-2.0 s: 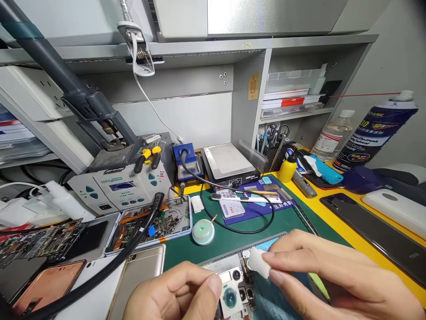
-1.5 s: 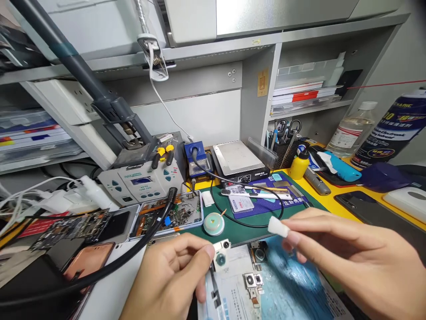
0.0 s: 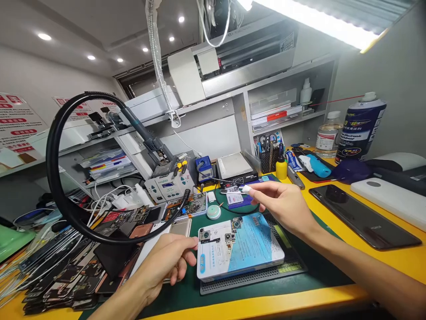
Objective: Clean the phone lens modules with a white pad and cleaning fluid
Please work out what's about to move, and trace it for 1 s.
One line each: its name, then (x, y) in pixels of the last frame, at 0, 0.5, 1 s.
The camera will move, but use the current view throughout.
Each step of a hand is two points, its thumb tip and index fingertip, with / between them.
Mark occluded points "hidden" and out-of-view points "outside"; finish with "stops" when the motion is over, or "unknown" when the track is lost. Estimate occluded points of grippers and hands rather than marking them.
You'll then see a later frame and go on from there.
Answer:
left hand: (198, 234)/(196, 252) (235, 224)/(235, 216) (235, 220)/(233, 218)
right hand: (247, 190)/(246, 190) (250, 182)/(251, 183) (251, 183)/(251, 183)

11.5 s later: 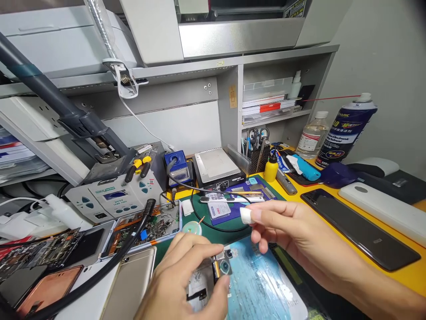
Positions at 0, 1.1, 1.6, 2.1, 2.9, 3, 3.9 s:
white cleaning pad: (246, 215) (255, 213) (249, 218) (251, 215) (248, 216) (250, 218) (228, 261)
square single-lens module: (223, 266) (241, 259) (241, 259) (241, 259) (241, 259) (241, 259) hidden
dual-lens camera module: hidden (223, 287) (228, 288) (245, 297) (230, 270) (226, 265) (223, 269)
left hand: (220, 271)/(230, 255) (219, 305)/(224, 290) (217, 298)/(226, 292) (228, 311)/(240, 301) (242, 291)/(231, 260) (237, 282)/(230, 249) (226, 286)/(224, 265)
right hand: (248, 211)/(239, 215) (259, 211)/(250, 212) (254, 219)/(242, 212) (254, 215)/(244, 207) (253, 216)/(242, 210) (252, 216)/(241, 211) (248, 265)/(228, 268)

